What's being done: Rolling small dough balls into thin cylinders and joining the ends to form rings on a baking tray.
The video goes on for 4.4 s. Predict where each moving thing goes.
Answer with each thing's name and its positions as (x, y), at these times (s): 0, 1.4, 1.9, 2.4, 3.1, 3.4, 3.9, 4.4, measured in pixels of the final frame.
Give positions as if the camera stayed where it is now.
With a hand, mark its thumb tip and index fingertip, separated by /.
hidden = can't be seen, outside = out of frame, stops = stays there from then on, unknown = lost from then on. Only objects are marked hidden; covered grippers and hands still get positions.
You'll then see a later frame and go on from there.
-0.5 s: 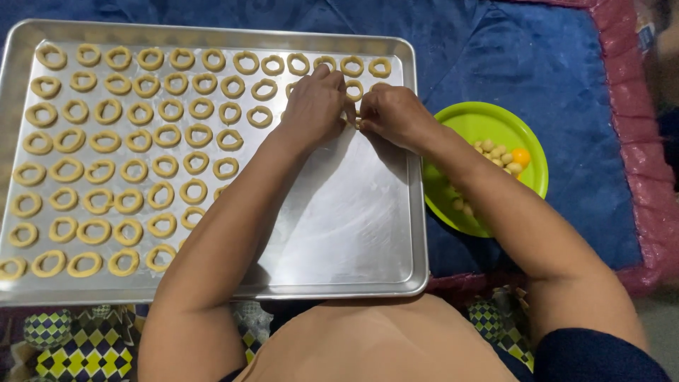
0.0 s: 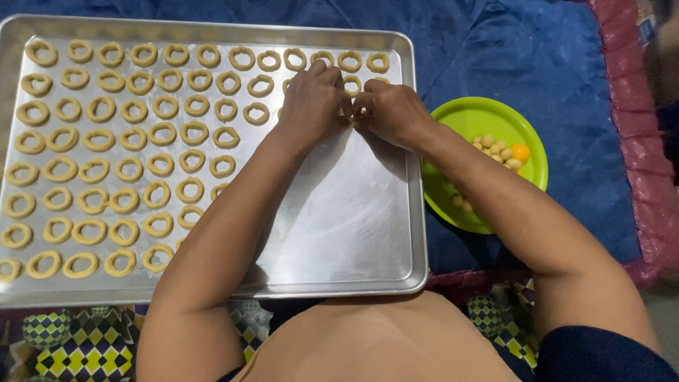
left hand: (347, 117)/(346, 110) (347, 118)/(345, 104) (341, 110)/(339, 106) (300, 94)/(309, 91) (305, 94)/(304, 96) (309, 98)/(308, 95) (307, 102)/(314, 98) (316, 111)/(319, 108)
right hand: (362, 119)/(357, 113) (373, 100)/(366, 96) (369, 112)/(369, 108) (354, 105)/(352, 101) (337, 100)/(327, 99) (327, 102)/(323, 99) (344, 100)/(334, 98) (342, 115)/(330, 108)

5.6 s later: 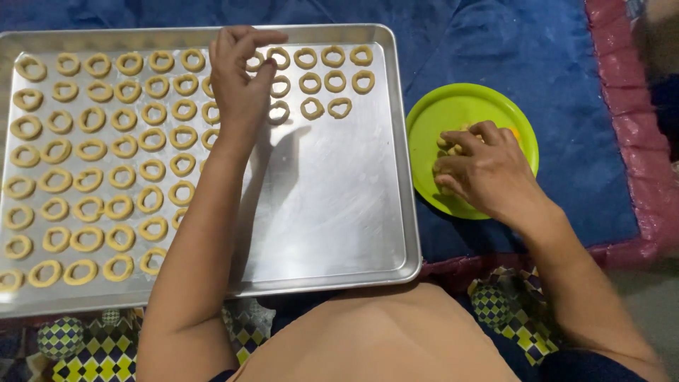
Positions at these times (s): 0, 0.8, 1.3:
left hand: (271, 65)/(283, 43) (276, 98)/(342, 70) (260, 107)/(321, 78)
right hand: (444, 180)/(441, 169) (346, 194)/(351, 116) (326, 225)/(327, 137)

